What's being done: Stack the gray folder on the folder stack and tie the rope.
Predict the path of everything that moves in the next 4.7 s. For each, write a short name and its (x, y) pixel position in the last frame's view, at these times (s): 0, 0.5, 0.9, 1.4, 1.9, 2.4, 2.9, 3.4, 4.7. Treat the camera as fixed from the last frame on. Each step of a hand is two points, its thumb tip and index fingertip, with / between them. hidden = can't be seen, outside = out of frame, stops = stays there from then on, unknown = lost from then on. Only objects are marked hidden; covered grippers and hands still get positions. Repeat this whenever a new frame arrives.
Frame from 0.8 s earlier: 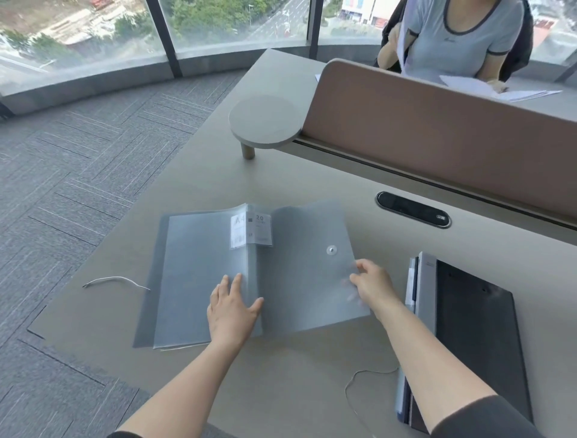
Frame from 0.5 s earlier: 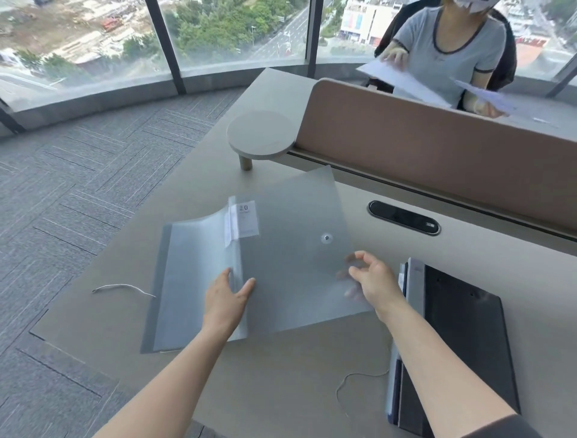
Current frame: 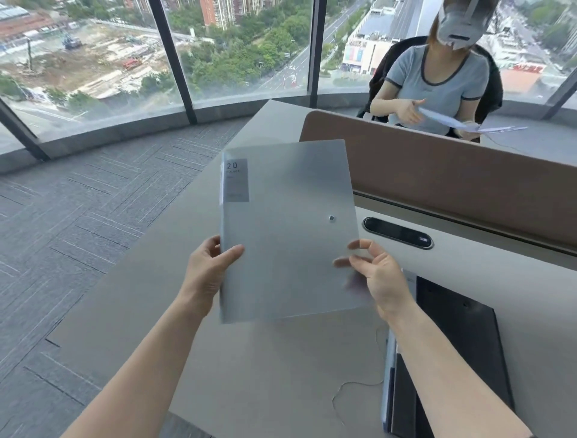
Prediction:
translucent gray folder with string: (288, 231) (294, 267) (281, 310) (270, 313) (269, 309) (268, 309) (267, 310) (269, 310) (271, 315)
left hand: (244, 248)/(240, 239) (257, 283)/(254, 270) (247, 322)/(245, 311) (236, 321)/(227, 312) (287, 326)/(284, 293) (293, 330)/(290, 293) (293, 331)/(290, 291) (292, 330)/(289, 293) (237, 303)/(228, 313)
right hand: (351, 255)/(348, 248) (354, 288)/(347, 281) (333, 326)/(326, 321) (340, 310)/(334, 292) (344, 313)/(342, 311) (316, 292)/(309, 293) (295, 293)/(290, 293) (322, 307)/(316, 302) (324, 330)/(321, 327)

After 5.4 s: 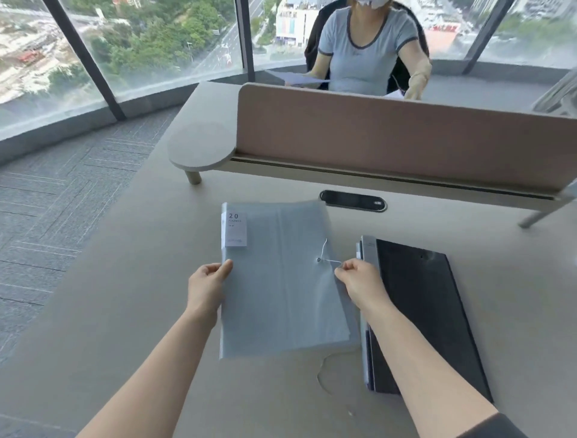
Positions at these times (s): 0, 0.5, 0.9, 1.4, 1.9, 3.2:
translucent gray folder with string: (283, 276) (393, 293) (426, 311) (424, 317) (422, 317) (401, 314)
folder stack with black cover: (420, 312) (420, 312) (420, 312) (420, 312) (473, 353) (452, 363)
left hand: (230, 263)/(228, 269) (341, 271)/(330, 274) (380, 293)/(369, 292) (379, 303)/(370, 295) (387, 313)/(389, 306) (367, 309)/(356, 296)
right hand: (338, 271)/(337, 274) (452, 302)/(444, 298) (479, 329)/(474, 325) (473, 338)/(470, 331) (471, 332)/(470, 323) (454, 338)/(449, 341)

